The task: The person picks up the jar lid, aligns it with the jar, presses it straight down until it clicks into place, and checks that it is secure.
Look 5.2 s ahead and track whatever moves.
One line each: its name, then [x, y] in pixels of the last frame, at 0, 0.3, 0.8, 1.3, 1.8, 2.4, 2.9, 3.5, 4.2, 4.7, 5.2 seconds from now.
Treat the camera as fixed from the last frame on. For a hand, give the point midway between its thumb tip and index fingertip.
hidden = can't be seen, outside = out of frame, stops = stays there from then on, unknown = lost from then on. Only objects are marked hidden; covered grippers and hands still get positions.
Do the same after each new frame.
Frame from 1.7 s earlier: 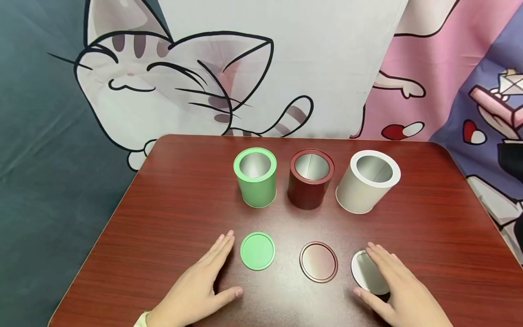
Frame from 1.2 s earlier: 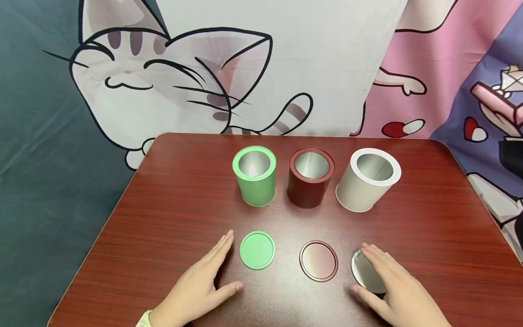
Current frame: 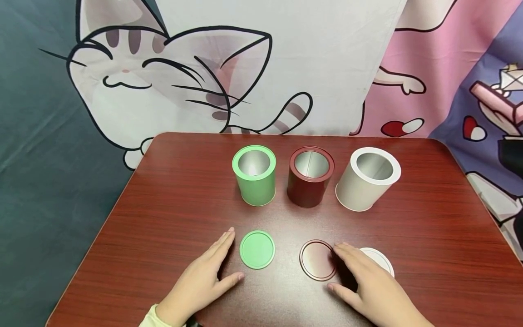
right hand: [331, 268] [328, 268] [318, 267] [313, 267] [306, 267] [302, 265] [297, 263] [287, 259] [277, 261] [273, 258] [270, 256]

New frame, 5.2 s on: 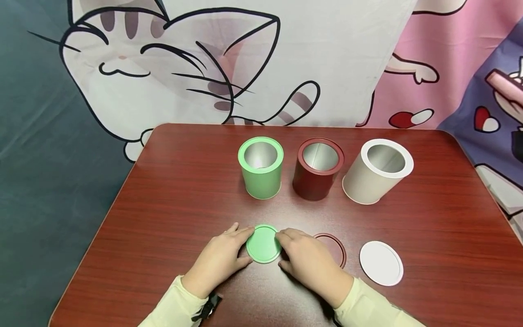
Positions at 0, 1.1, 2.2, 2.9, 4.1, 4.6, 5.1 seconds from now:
green round lid: [264, 243] [266, 243] [266, 229] [266, 222] [265, 209] [266, 205] [264, 200]
left hand: [254, 244] [254, 247] [254, 234] [253, 228] [251, 214] [253, 211] [250, 206]
right hand: [278, 252] [276, 248] [278, 235] [278, 228] [276, 213] [279, 210] [276, 205]

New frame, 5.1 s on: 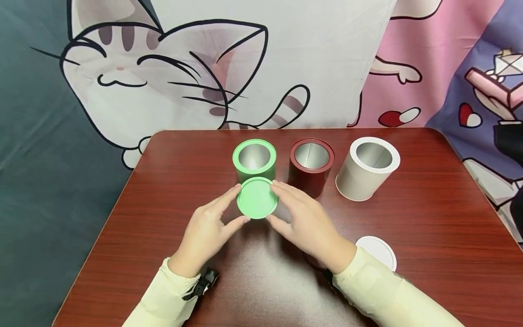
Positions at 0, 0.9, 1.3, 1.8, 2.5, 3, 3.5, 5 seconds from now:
green round lid: [257, 198] [256, 187] [256, 185] [256, 181] [255, 177] [255, 173] [253, 168] [253, 159]
left hand: [244, 204] [243, 191] [241, 188] [243, 184] [243, 178] [242, 176] [242, 171] [242, 159]
right hand: [269, 202] [266, 192] [264, 190] [265, 186] [263, 183] [264, 179] [262, 176] [261, 160]

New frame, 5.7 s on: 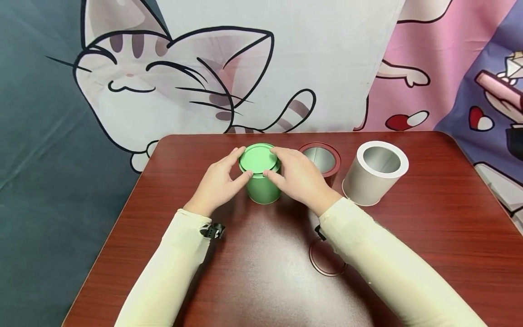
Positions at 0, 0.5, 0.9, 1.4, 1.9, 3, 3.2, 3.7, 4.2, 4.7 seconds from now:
left hand: [247, 159] [248, 161] [248, 160] [248, 161] [248, 160] [250, 159] [251, 159] [250, 159] [254, 163] [258, 168]
right hand: [266, 161] [268, 161] [268, 161] [269, 160] [269, 159] [269, 159] [268, 160] [268, 161] [271, 161] [273, 172]

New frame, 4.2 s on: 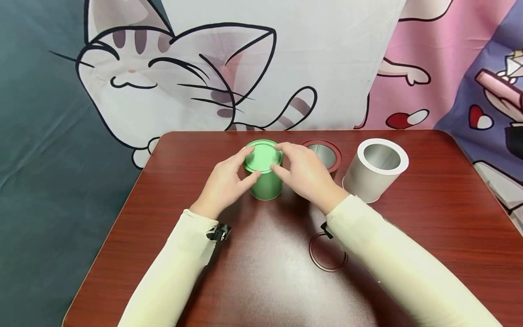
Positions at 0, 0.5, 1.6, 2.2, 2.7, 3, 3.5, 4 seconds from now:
left hand: [255, 159] [260, 164] [284, 192] [297, 207] [306, 217] [309, 222] [311, 227] [312, 232]
right hand: [272, 157] [274, 168] [290, 195] [300, 210] [307, 217] [308, 223] [313, 229] [324, 235]

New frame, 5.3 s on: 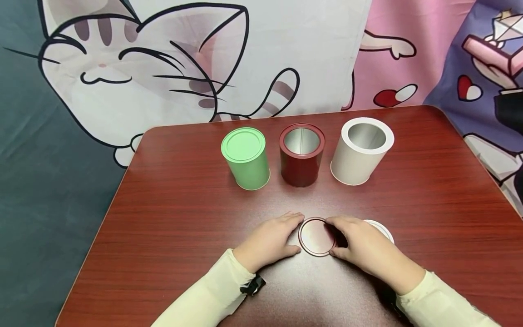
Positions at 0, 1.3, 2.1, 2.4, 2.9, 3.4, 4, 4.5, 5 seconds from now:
dark red round lid: [317, 236] [314, 222] [312, 210] [309, 203] [306, 189] [304, 181] [304, 172] [304, 169] [303, 165]
left hand: [302, 233] [303, 221] [298, 211] [296, 203] [292, 191] [290, 183] [289, 174] [290, 170] [289, 166]
right hand: [329, 236] [326, 223] [325, 212] [323, 205] [324, 191] [321, 185] [320, 177] [320, 173] [319, 168]

